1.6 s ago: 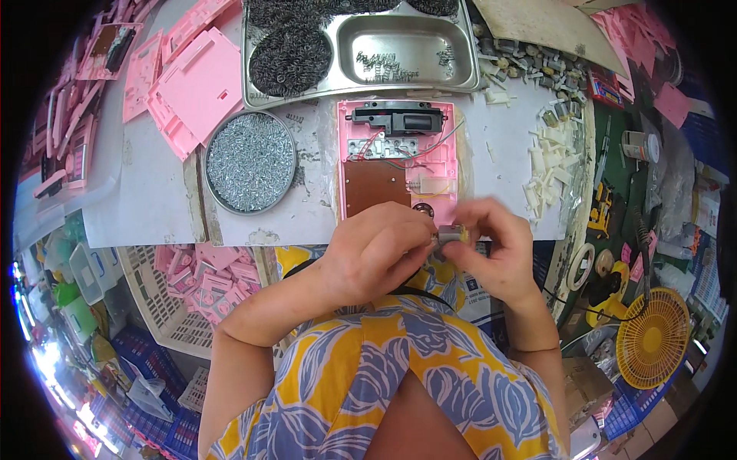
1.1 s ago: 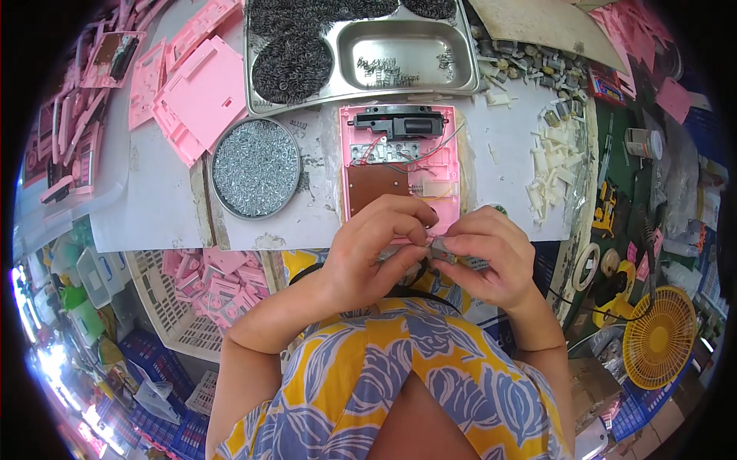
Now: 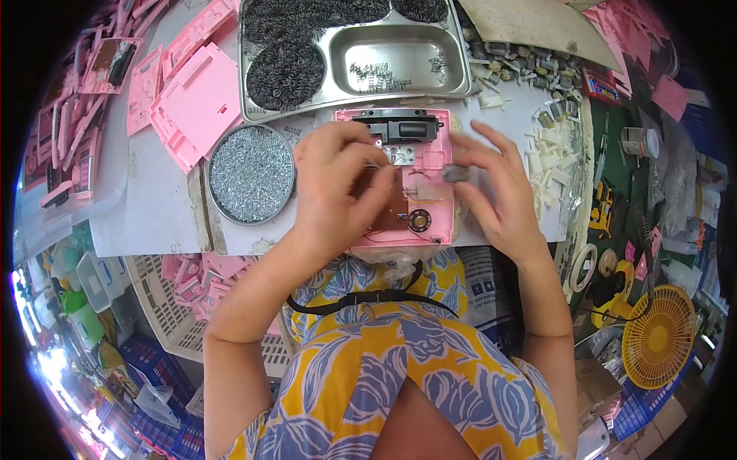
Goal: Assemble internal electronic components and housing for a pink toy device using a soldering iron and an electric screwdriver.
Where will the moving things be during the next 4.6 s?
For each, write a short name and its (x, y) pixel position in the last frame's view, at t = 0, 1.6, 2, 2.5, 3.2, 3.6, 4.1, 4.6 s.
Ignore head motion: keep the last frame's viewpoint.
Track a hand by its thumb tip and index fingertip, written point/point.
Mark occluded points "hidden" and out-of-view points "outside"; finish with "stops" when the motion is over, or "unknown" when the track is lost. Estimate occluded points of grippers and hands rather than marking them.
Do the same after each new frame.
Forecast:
small silver motor: (456, 174) hidden (438, 159) stops
black soldering iron: (606, 287) (606, 287) (606, 287) (606, 287) (606, 287) (527, 231) (511, 226) (515, 226)
thin pale wire: hidden (436, 167) (432, 175) (441, 190) (428, 170) (424, 169) (428, 167) (431, 166)
left hand: (387, 172)/(383, 165) (399, 177)/(400, 165) (344, 166)/(337, 143) (412, 185)/(415, 182) (417, 175)/(413, 168) (425, 173)/(423, 164) stops
right hand: (459, 183)/(461, 158) (427, 173)/(434, 166) (432, 184)/(437, 176) (465, 206)/(471, 200) (652, 314)/(647, 308) (515, 229)/(533, 218) (494, 222)/(513, 210) (496, 229)/(519, 214)

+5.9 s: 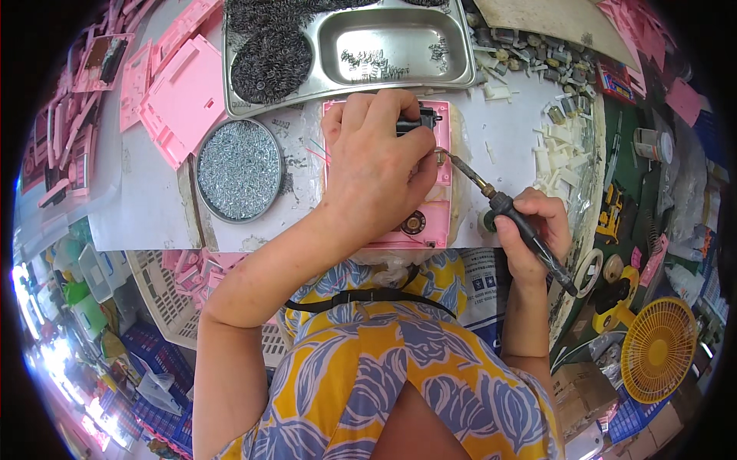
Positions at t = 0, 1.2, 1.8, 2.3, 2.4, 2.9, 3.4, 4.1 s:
black soldering iron: (515, 220) (525, 221) (522, 223) (510, 228) (510, 228) (518, 225) (534, 224) (558, 198)
left hand: (424, 160)/(422, 152) (426, 158)/(424, 150) (426, 163)/(422, 153) (420, 165)/(418, 159) (418, 164)/(417, 158) (420, 163)/(417, 158) (372, 173)/(365, 138) (362, 160)/(363, 150)
right hand: (493, 219)/(520, 206) (505, 223)/(531, 211) (503, 225)/(529, 212) (488, 230)/(513, 217) (488, 230)/(511, 217) (502, 232)/(524, 220) (517, 230)/(544, 218) (537, 205)/(563, 192)

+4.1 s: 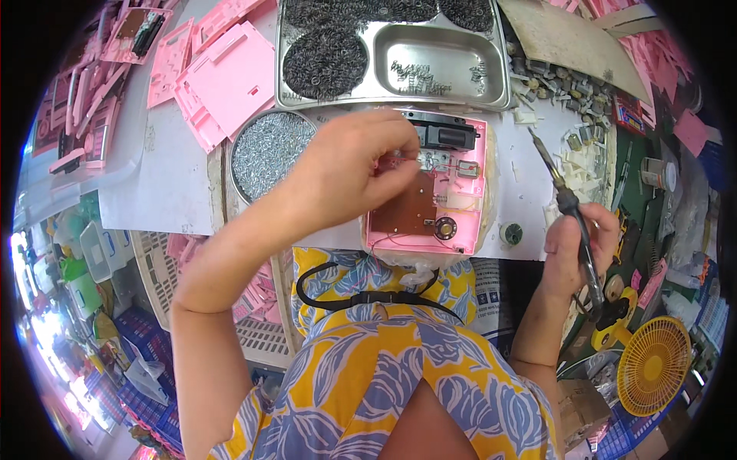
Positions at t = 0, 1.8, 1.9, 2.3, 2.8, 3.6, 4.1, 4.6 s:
black soldering iron: (572, 216) (512, 218) (510, 218) (508, 216) (514, 217) (510, 210) (517, 218) (535, 227)
left hand: (407, 165)/(409, 156) (429, 157)/(418, 155) (428, 157)/(418, 155) (429, 156)/(418, 154) stops
right hand: (555, 221)/(578, 211) (499, 225)/(516, 208) (496, 226)/(513, 209) (491, 221)/(504, 209) (501, 223)/(510, 211) (496, 215)/(504, 199) (503, 226)/(515, 211) (520, 234)/(536, 219)

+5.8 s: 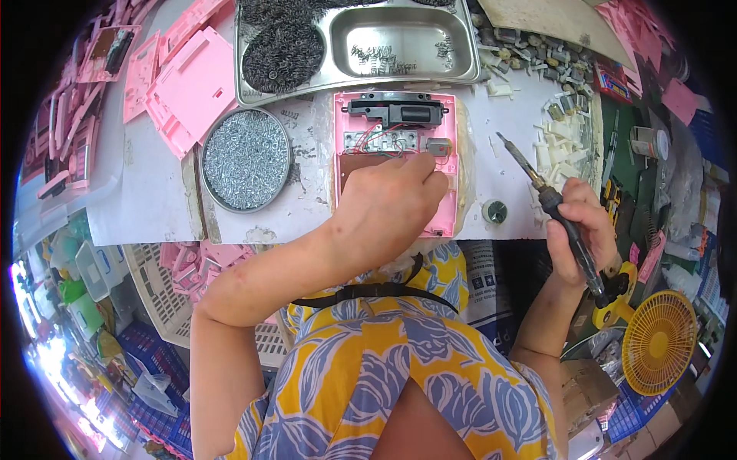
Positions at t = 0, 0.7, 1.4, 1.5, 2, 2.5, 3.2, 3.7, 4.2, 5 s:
black soldering iron: (558, 213) (552, 233) (515, 250) (515, 249) (533, 250) (517, 251) (513, 247) (639, 277) (639, 278) (610, 289)
left hand: (432, 197)/(429, 192) (421, 204)/(426, 197) (414, 208)/(423, 197) (413, 208)/(422, 197) (416, 207)/(423, 197) (407, 214)/(423, 206) (409, 225)/(412, 218) (399, 223)/(403, 214) (402, 220)/(414, 208) (416, 161)/(438, 146)
right hand: (546, 223)/(563, 206) (538, 247)/(554, 228) (501, 258)/(508, 241) (500, 256)/(506, 239) (524, 261)/(531, 242) (508, 262)/(516, 243) (503, 257)/(510, 238) (646, 276)/(648, 273) (654, 260)/(653, 256) (453, 223)/(464, 204)

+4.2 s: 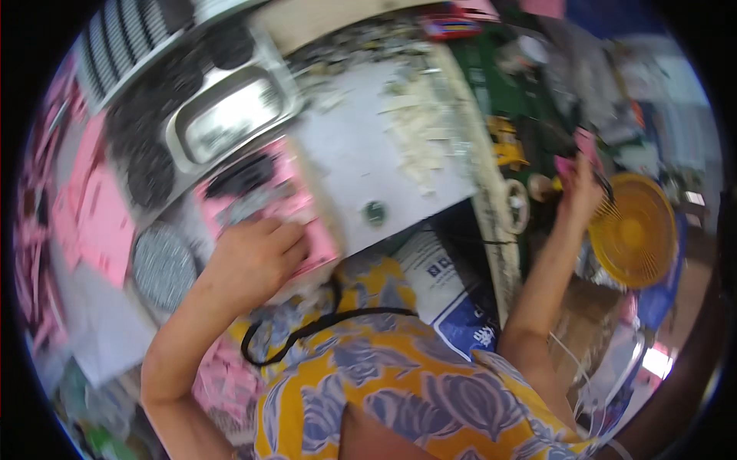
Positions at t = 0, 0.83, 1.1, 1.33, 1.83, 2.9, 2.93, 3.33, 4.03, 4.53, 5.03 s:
black soldering iron: (579, 184) (549, 213) stops
pink plastic housing cover: hidden hidden hidden hidden hidden hidden hidden hidden hidden (540, 59) (234, 171)
left hand: (291, 263)/(296, 248) (279, 208)/(285, 187) (267, 212)/(275, 185) (270, 213)/(280, 184) (273, 212)/(281, 187) (279, 217)/(286, 189) (280, 218)/(285, 190) (258, 230)/(264, 201) (281, 268)/(287, 207) (272, 270)/(266, 209) (241, 223)/(209, 159)
right hand: (582, 159)/(580, 156) (335, 243)/(336, 222) (302, 187)/(316, 178) (300, 179)/(317, 174) (317, 185)/(326, 178) (310, 180)/(321, 179) (310, 181)/(322, 180) (308, 186)/(318, 181) (504, 6)/(506, 1) (597, 55)/(573, 37) (308, 176)/(309, 104)

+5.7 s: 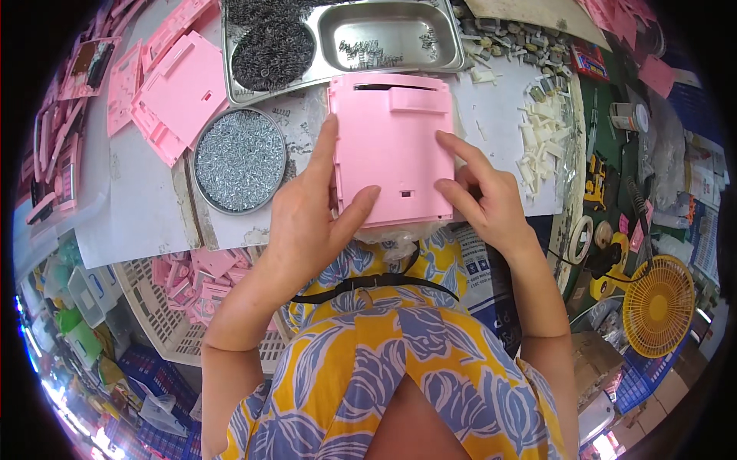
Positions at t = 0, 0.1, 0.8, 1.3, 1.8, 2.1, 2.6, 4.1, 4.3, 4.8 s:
grey electric screwdriver: outside outside outside outside (603, 152) (618, 255) (606, 243) (596, 269) (583, 265) (608, 198)
left hand: (371, 195)/(329, 121) (362, 199)/(324, 133) (264, 165)/(253, 164) (264, 143)/(249, 155) (366, 212)/(350, 202) (404, 258)/(393, 228) (405, 255)/(391, 230) (436, 232)/(440, 216) (428, 232)/(429, 215) (251, 156)/(242, 151)

